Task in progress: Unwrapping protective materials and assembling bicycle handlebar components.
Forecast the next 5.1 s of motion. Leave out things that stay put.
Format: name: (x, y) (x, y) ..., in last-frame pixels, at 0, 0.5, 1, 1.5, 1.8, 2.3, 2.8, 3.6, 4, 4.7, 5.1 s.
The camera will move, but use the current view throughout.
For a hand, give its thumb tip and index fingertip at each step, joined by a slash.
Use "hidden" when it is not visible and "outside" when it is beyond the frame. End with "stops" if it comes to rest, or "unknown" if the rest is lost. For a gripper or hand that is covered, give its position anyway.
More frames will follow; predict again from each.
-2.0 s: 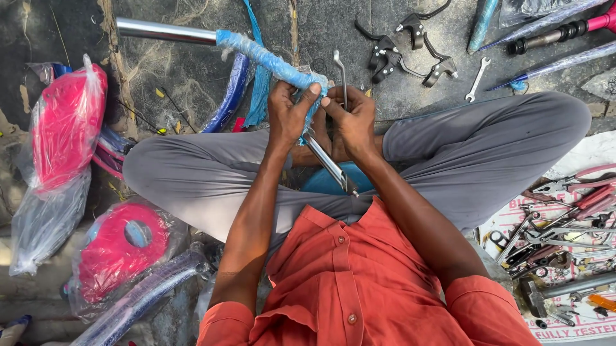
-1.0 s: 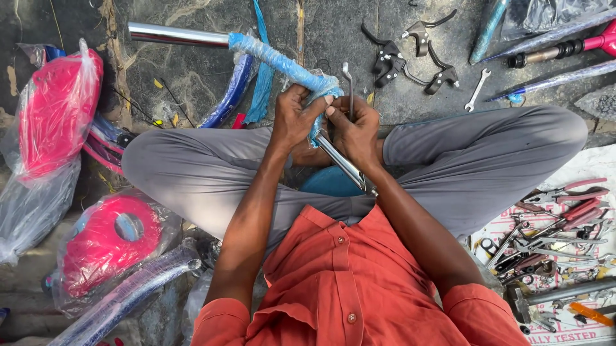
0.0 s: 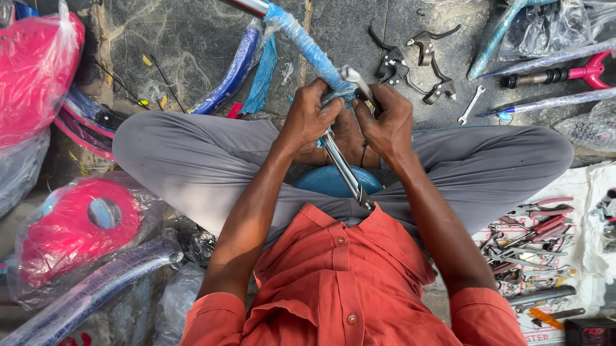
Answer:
blue wrapped handlebar with bare chrome stem: (341, 85) (338, 82) (332, 73) (334, 73) (331, 72) (329, 67) (325, 70) (318, 81) (321, 72) stops
long steel ring wrench: (371, 98) (368, 87) (382, 82) (363, 91) (357, 81) (361, 83) (364, 90) (377, 142) (410, 77) (376, 108) (396, 23)
left hand: (339, 99)/(342, 90) (344, 103)/(340, 84) (341, 91)/(335, 72) (340, 89)/(335, 65) (341, 89)/(338, 71) (337, 81)/(331, 64) (336, 74)/(328, 69) (331, 78)/(328, 84) (335, 69)/(329, 86) (330, 59)/(331, 77) (333, 63)/(331, 83)
right hand: (359, 101)/(363, 92) (361, 85)/(368, 80) (380, 81)/(377, 93) (343, 93)/(348, 87) (349, 89)/(345, 90) (345, 90)/(349, 81) (350, 90)/(355, 83) (371, 127)/(367, 111) (370, 90)/(377, 84) (363, 97)/(370, 95) (377, 56)/(369, 43)

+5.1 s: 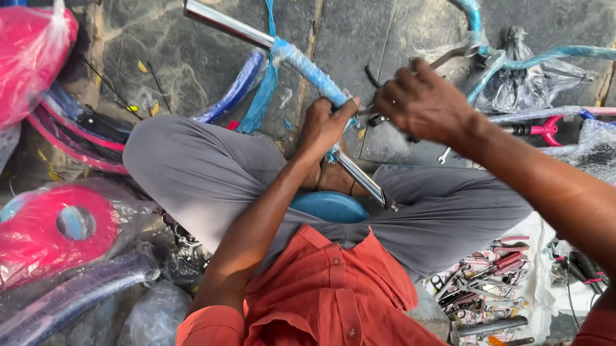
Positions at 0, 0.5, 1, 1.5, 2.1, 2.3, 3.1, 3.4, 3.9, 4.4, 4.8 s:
blue wrapped handlebar with bare chrome stem: (342, 103) (330, 93) (335, 98) (327, 91) (324, 88) (320, 86) (332, 100) (333, 111) (322, 96) (325, 112) (319, 127)
long steel ring wrench: (419, 79) (382, 147) (414, 70) (376, 135) (416, 63) (417, 68) (415, 83) (413, 90) (393, 102) (399, 121) (399, 103)
left hand: (359, 101)/(349, 117) (353, 95)/(349, 108) (362, 103)/(353, 114) (362, 96)/(356, 114) (353, 96)/(349, 111) (350, 95)/(347, 112) (353, 102)/(347, 121) (354, 110)/(351, 118) (338, 106)/(339, 123) (341, 110)/(339, 126) (340, 115)/(341, 126)
right hand: (397, 102)/(392, 90) (378, 128)/(378, 132) (401, 97)/(384, 89) (379, 126)/(380, 124) (388, 95)/(382, 73) (387, 85)/(407, 76) (379, 106)/(398, 91) (386, 106)/(397, 84) (373, 107)/(394, 94) (374, 131)/(393, 122) (366, 119)/(388, 107)

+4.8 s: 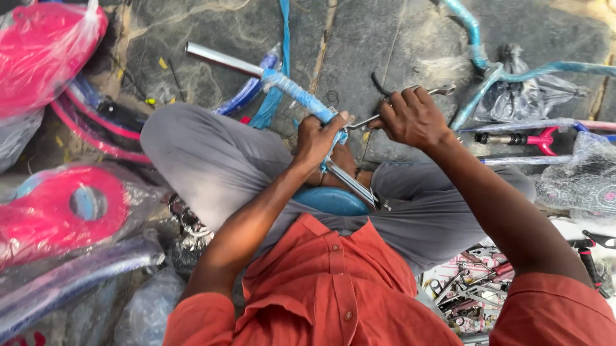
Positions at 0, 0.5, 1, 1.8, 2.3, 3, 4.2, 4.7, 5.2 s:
blue wrapped handlebar with bare chrome stem: (329, 118) (322, 117) (340, 67) outside outside stops
long steel ring wrench: (400, 107) (380, 126) (446, 126) (508, 96) (478, 51) (461, 106) stops
teal handlebar with plastic-wrapped stem: (495, 73) (495, 73) (495, 73) (516, 71) (489, 18) (331, 57) (364, 91) (355, 83) (367, 91)
left hand: (345, 115)/(345, 127) (336, 113)/(335, 120) (349, 66)/(344, 85) outside (418, 30)/(413, 49) (333, 42)/(343, 47) (296, 103)/(283, 66) (280, 76)/(278, 67) (324, 65)/(319, 71)
right hand: (369, 121)/(390, 111) (357, 130)/(376, 127) (429, 128)/(449, 130) (501, 92)/(494, 110) (469, 57)/(475, 55) (500, 99)/(499, 97) (427, 116)/(442, 116) (436, 118)/(450, 121) (434, 120)/(452, 121)

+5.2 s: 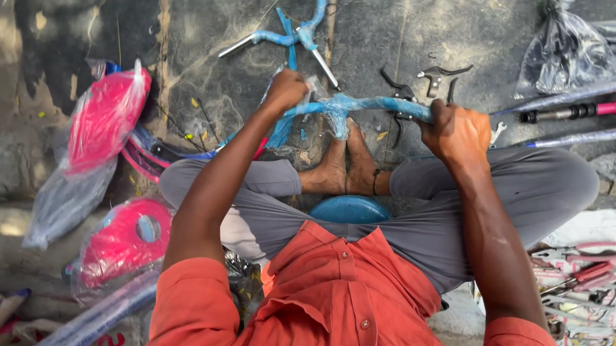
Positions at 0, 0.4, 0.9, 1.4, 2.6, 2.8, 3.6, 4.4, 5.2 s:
teal handlebar with plastic-wrapped stem: (338, 105) (337, 96) (334, 101) (344, 105) (331, 92) (331, 102) (325, 104) (329, 112) (322, 91)
torn piece of clear plastic wrap: (309, 86) (296, 31) hidden hidden hidden hidden hidden hidden hidden
left hand: (306, 86)/(305, 92) (267, 24)/(273, 34) (129, 215)/(123, 221) (286, 137)/(274, 130) (262, 102)/(255, 94) (270, 145)/(262, 142) (285, 117)/(284, 113) (281, 142)/(270, 141) (262, 116)/(262, 97)
right hand: (414, 119)/(436, 115) (408, 114)/(421, 104) (399, 113)/(414, 96) (414, 120)/(436, 112) (396, 118)/(417, 104) (397, 124)/(418, 114) (388, 126)/(406, 105) (398, 123)/(416, 107) (390, 108)/(412, 93)

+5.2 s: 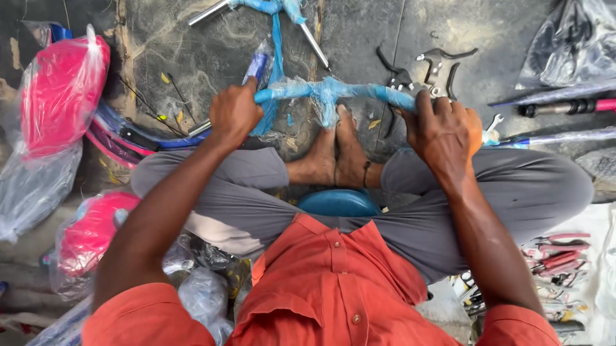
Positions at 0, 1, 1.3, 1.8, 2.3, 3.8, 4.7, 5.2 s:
teal handlebar with plastic-wrapped stem: (327, 90) (334, 153) (316, 200) (315, 198) (315, 216) (290, 195) (296, 169) (308, 91)
left hand: (260, 112)/(261, 90) (346, 149)/(351, 149) (318, 199)/(325, 195) (332, 217)/(336, 198) (334, 218)/(337, 198) (291, 192)/(296, 191) (309, 165)/(312, 167) (318, 78)/(319, 78)
right hand: (399, 114)/(424, 100) (468, 214)/(487, 203) (480, 229)/(484, 225) (450, 215)/(460, 186) (383, 255)/(392, 246) (403, 201)/(402, 183) (386, 219)/(386, 202) (350, 153)/(360, 122)

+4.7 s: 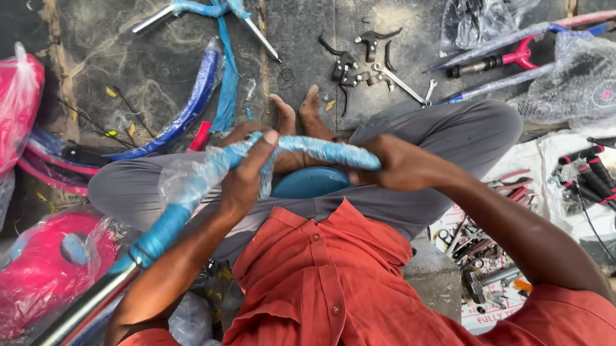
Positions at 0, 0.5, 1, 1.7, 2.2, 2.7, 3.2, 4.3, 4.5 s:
teal handlebar with plastic-wrapped stem: (258, 146) (256, 65) (355, 19) (395, 56) (389, 59) (401, 57) (406, 58) (433, 64) (424, 66)
left hand: (271, 136)/(275, 141) (264, 48)/(265, 50) (303, 124)/(304, 96) (310, 126)/(312, 108) (305, 108)/(302, 107) (320, 139)/(318, 114) (299, 129)/(305, 132) (323, 153)/(328, 149) (312, 143)/(320, 138)
right hand: (358, 181)/(354, 166) (311, 119)/(314, 88) (332, 49)/(345, 59) (367, 53)/(371, 59) (359, 73)/(368, 72) (371, 79)/(378, 74) (373, 66)/(379, 69) (403, 64)/(396, 64) (396, 64)/(398, 66)

